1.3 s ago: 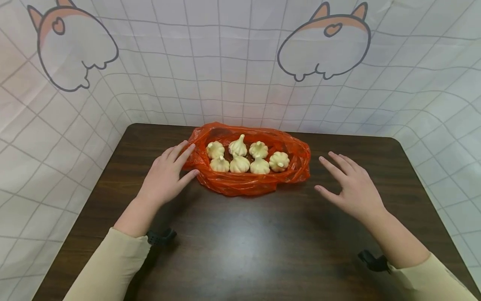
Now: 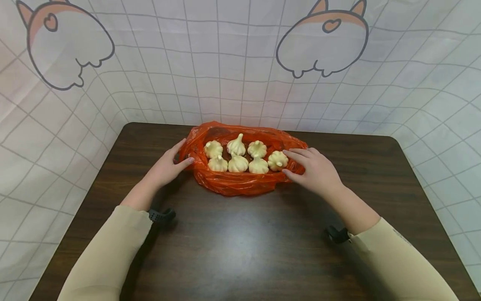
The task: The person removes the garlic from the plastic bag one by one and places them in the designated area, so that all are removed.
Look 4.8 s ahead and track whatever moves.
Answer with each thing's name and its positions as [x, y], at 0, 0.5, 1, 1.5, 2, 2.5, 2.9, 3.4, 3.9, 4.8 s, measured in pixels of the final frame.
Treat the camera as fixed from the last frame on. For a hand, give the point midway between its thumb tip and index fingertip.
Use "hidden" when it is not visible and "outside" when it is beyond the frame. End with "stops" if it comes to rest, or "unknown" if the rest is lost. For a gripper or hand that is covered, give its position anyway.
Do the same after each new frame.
white garlic bulb: [277, 161] [277, 161] [275, 161] [276, 162] [279, 156] [289, 149] [308, 141] [326, 140] [320, 149] [314, 150]
right hand: [282, 162] [275, 163] [276, 162] [277, 159] [281, 152] [292, 144] [311, 136] [326, 132] [318, 140] [313, 141]

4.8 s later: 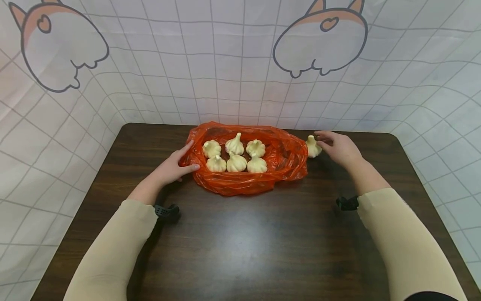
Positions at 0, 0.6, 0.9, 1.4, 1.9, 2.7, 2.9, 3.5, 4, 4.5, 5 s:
white garlic bulb: [256, 165] [256, 165] [256, 165] [256, 165] [256, 165] [256, 165] [256, 165] [257, 163] [270, 146] [299, 142] [335, 142]
right hand: [312, 139] [313, 138] [314, 136] [311, 131] [284, 137] [253, 157] [252, 158] [255, 155] [271, 139] [301, 134] [338, 133]

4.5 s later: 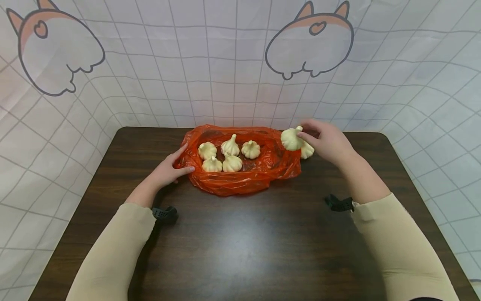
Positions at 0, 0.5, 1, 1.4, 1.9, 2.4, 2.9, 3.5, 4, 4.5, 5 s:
white garlic bulb: [292, 140] [327, 140] [330, 147] [325, 148] [324, 150] [328, 152] stops
right hand: [294, 133] [329, 132] [330, 138] [325, 140] [322, 141] [326, 138] [323, 131] [295, 126] [259, 135] [248, 145] [248, 146]

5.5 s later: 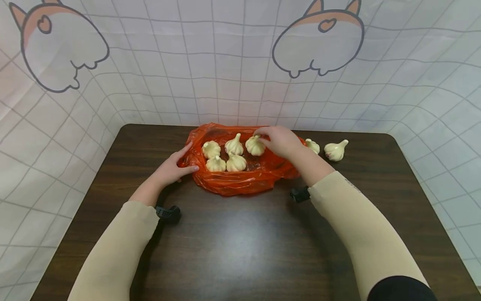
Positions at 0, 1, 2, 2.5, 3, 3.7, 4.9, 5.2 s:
white garlic bulb: [256, 145] [313, 134] [364, 149] [355, 150] stops
right hand: [254, 140] [315, 126] [363, 140] [353, 140] [350, 141] [351, 131] [280, 131] [255, 139]

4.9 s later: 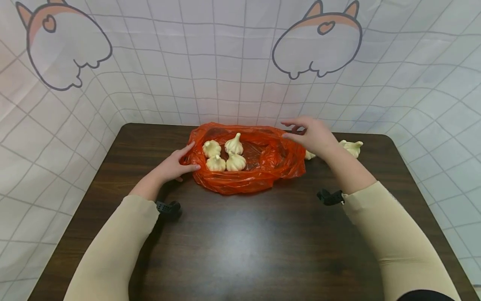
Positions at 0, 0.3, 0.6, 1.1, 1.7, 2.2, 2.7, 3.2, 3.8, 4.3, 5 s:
white garlic bulb: [235, 162] [235, 162] [235, 162] [235, 162] [235, 163] [240, 153] [258, 141] [304, 139] [358, 153] [366, 163] [359, 168]
right hand: [279, 131] [255, 139] [239, 147] [228, 153] [230, 154] [238, 143] [258, 131] [302, 130] [356, 142] [361, 153] [356, 157]

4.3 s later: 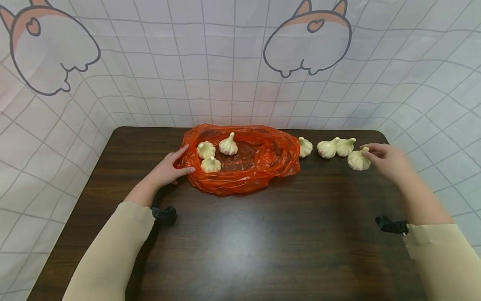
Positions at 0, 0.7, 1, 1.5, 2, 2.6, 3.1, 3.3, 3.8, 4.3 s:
white garlic bulb: [359, 160] [353, 164] stops
right hand: [354, 150] [350, 154] [349, 154] [346, 155] [348, 147] [327, 135] [294, 129] [278, 129] [246, 135] [234, 138]

